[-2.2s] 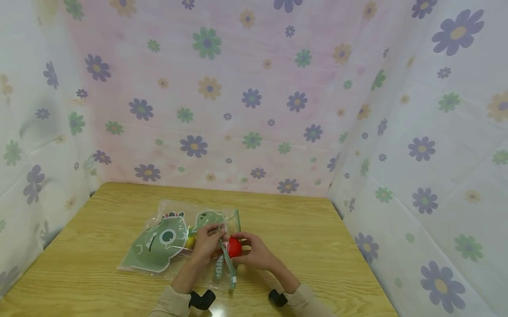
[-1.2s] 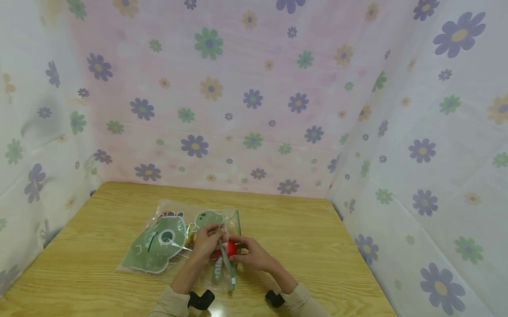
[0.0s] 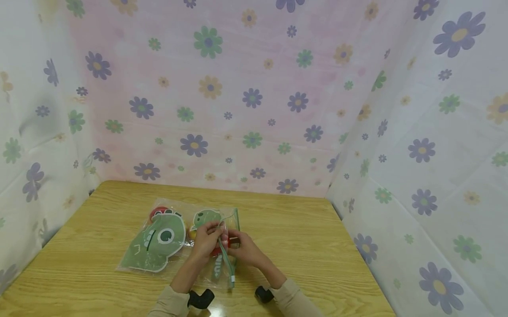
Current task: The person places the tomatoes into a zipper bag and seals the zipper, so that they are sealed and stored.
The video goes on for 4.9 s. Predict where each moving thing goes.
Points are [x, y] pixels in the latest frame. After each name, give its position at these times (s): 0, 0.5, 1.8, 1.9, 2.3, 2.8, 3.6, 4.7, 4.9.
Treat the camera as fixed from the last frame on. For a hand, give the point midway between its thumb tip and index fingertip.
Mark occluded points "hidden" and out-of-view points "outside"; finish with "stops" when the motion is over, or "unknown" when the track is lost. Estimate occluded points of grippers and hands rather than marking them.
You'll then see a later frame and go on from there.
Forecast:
clear zipper bag with green cartoon print: [183, 243] [182, 242] [183, 243] [183, 243] [183, 243] [183, 244] [191, 246] [215, 234] [220, 231]
red and yellow tomato: [221, 247] [217, 249] [215, 253] [215, 253] [215, 253] [215, 253] [213, 261] [234, 250] [236, 248]
left hand: [227, 225] [226, 226] [230, 227] [230, 227] [231, 228] [232, 230] [236, 233] [238, 253] [242, 266]
right hand: [226, 241] [225, 245] [238, 248] [240, 249] [246, 249] [252, 244] [246, 226] [258, 204] [259, 201]

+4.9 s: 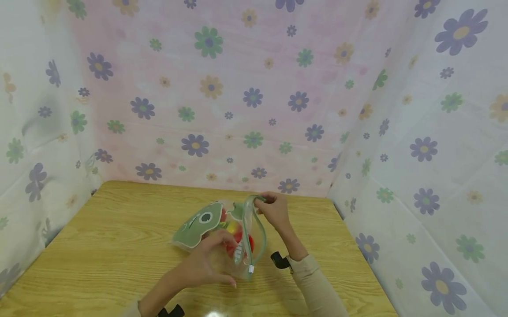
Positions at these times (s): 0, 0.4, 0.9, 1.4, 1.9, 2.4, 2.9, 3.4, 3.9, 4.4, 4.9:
clear zipper bag with green cartoon print: [221, 231] [225, 222] [227, 205] [223, 201] [225, 207] [225, 214] stops
red and yellow tomato: [237, 247] [235, 233] [224, 210] [214, 210] [214, 215] [214, 221] [213, 220] [213, 222] stops
left hand: [242, 265] [240, 250] [204, 208] [187, 182] [185, 172] [186, 172] [184, 170] [184, 171] [185, 171] stops
right hand: [260, 201] [262, 193] [268, 183] [273, 174] [276, 172] [277, 173] [276, 173] [274, 161] [231, 158] [197, 167] [187, 170]

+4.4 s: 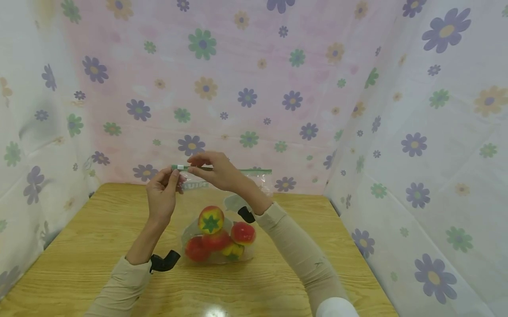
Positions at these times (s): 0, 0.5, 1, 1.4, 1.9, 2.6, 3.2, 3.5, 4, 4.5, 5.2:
left hand: [182, 170] [185, 171] [183, 171] [182, 171] [183, 172] [181, 173] [180, 173] [180, 174] [179, 175] [177, 175] [174, 176]
right hand: [193, 166] [183, 169] [185, 170] [186, 171] [190, 171] [200, 174] [215, 175] [222, 176] [233, 178] [247, 179] [258, 179]

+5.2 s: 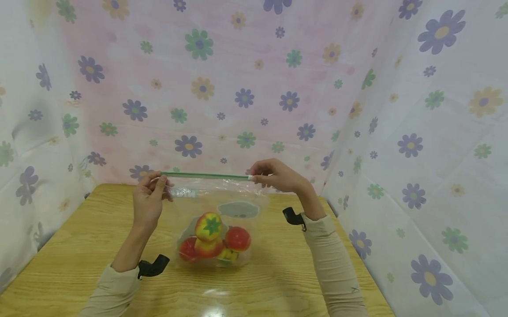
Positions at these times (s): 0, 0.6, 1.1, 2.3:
clear zipper bag with green cartoon print: [214, 219] [212, 218] [210, 218] [227, 227]
left hand: [170, 177] [163, 178] [165, 182] [192, 181]
right hand: [255, 179] [264, 176] [262, 175] [271, 173]

